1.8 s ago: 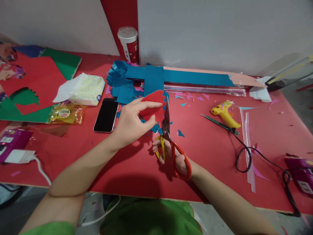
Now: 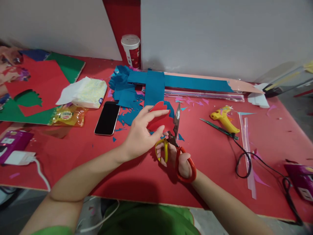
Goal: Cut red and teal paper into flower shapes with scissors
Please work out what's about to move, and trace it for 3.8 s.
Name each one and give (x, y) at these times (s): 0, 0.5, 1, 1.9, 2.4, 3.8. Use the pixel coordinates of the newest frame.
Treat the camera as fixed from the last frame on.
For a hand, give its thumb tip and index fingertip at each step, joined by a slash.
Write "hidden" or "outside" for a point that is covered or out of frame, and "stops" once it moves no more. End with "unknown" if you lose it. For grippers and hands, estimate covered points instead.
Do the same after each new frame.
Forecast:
red and teal paper petal stack: (161, 118) (162, 121) (162, 121) (163, 122) (162, 122) (152, 112)
left hand: (161, 125)/(168, 113) (163, 127)/(167, 113) (163, 127)/(167, 114) (165, 129)/(168, 114) (165, 128)/(168, 113) (153, 118)/(160, 103)
right hand: (189, 155)/(157, 148) (189, 152)/(162, 155) (186, 153)/(163, 155) unknown

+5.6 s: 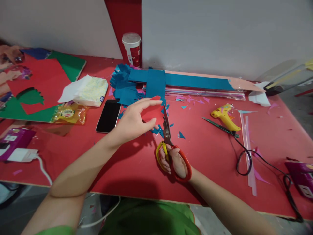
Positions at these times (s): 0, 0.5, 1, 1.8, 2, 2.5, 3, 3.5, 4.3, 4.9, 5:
red and teal paper petal stack: (153, 112) (155, 113) (154, 111) (141, 104) (140, 104) (143, 108) (144, 110) (145, 109) (148, 107) stops
left hand: (153, 118)/(162, 103) (156, 118)/(163, 102) (155, 117)/(162, 101) (142, 111)/(151, 95) (141, 110)/(150, 94) (143, 116)/(155, 100) (144, 116)/(156, 101) (145, 116)/(156, 101) (149, 114)/(158, 97) stops
right hand: (176, 148)/(163, 158) (176, 148)/(165, 157) (174, 147)/(169, 157) (173, 150)/(155, 151) (178, 153)/(154, 152) (173, 148)/(163, 158) (173, 152)/(166, 164) (172, 151)/(167, 163) (172, 149)/(168, 160) stops

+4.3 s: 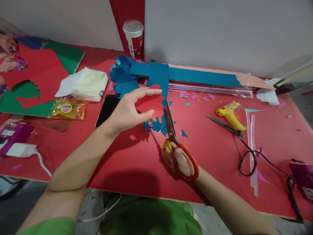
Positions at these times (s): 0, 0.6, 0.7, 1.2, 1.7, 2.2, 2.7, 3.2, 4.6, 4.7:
scissors with red and yellow handles: (173, 137) (173, 138) (173, 138) (173, 137) (173, 137) (173, 136) (172, 136) (165, 134) (169, 128) (169, 128)
red and teal paper petal stack: (151, 104) (152, 102) (152, 102) (153, 103) (153, 103) (153, 103) (151, 101) (142, 99) (138, 100) (138, 100)
left hand: (151, 111)/(162, 93) (153, 110)/(162, 91) (153, 110)/(163, 91) (153, 111)/(163, 92) (154, 111)/(163, 91) (155, 111)/(163, 91) (152, 109)/(162, 89) (146, 107)/(154, 88) (141, 107)/(150, 91) (141, 106)/(150, 90)
right hand: (175, 149)/(170, 159) (175, 149)/(171, 159) (175, 150)/(171, 160) (175, 150)/(171, 160) (175, 149)/(171, 160) (175, 150)/(171, 160) (174, 149)/(170, 160) (175, 149)/(158, 153) (177, 146)/(162, 141) (179, 147)/(162, 141)

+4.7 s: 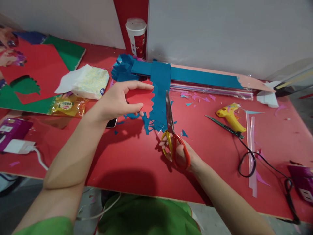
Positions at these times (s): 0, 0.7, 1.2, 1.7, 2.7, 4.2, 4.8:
scissors with red and yellow handles: (170, 128) (167, 136) (168, 136) (168, 137) (170, 137) stops
red and teal paper petal stack: (140, 99) (139, 100) (140, 101) (142, 104) (141, 102) stops
left hand: (144, 105)/(152, 88) (138, 107)/(152, 91) (140, 108)/(154, 93) (139, 111)/(155, 97) (141, 110)/(155, 95) (142, 108)/(154, 92) (143, 109)/(155, 92)
right hand: (181, 147)/(163, 140) (171, 146)/(170, 153) (169, 145)/(176, 161) (168, 146)/(175, 162) (170, 145)/(173, 157) (171, 146)/(176, 160) (172, 145)/(177, 161)

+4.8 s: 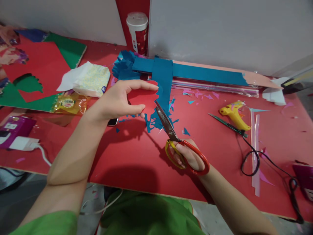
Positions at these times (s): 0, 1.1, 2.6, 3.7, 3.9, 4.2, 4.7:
scissors with red and yellow handles: (173, 136) (172, 137) (172, 137) (181, 124) (182, 123) (188, 120) (202, 123)
red and teal paper petal stack: (144, 99) (142, 99) (142, 99) (150, 101) (154, 106) (164, 121) (171, 133)
left hand: (145, 107)/(157, 90) (141, 107)/(156, 90) (145, 107)/(156, 89) (150, 107)/(161, 90) (153, 112)/(165, 96) (162, 125)/(175, 113) (171, 140)/(181, 127)
right hand: (173, 143)/(179, 159) (173, 145)/(180, 160) (171, 146)/(179, 158) (180, 148)/(171, 137) (184, 146)/(171, 134) (190, 148)/(176, 126) (176, 134)/(184, 129)

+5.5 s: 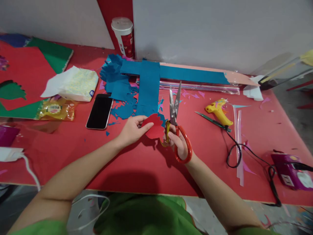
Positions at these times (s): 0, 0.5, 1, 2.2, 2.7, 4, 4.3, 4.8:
scissors with red and yellow handles: (174, 121) (166, 127) (167, 126) (171, 128) (173, 129) (176, 130) stops
red and teal paper petal stack: (154, 127) (148, 100) (151, 108) (158, 108) (164, 110) (169, 114) stops
left hand: (155, 123)/(154, 125) (150, 96)/(149, 96) (154, 104)/(152, 107) (161, 104)/(160, 106) (166, 107)/(164, 108) (171, 110)/(167, 113) stops
right hand: (167, 131)/(163, 130) (172, 136)/(157, 136) (173, 138)/(157, 137) (180, 139)/(159, 141) (182, 135)/(158, 139) (184, 135)/(163, 141) (185, 136)/(164, 143) (185, 136)/(166, 144)

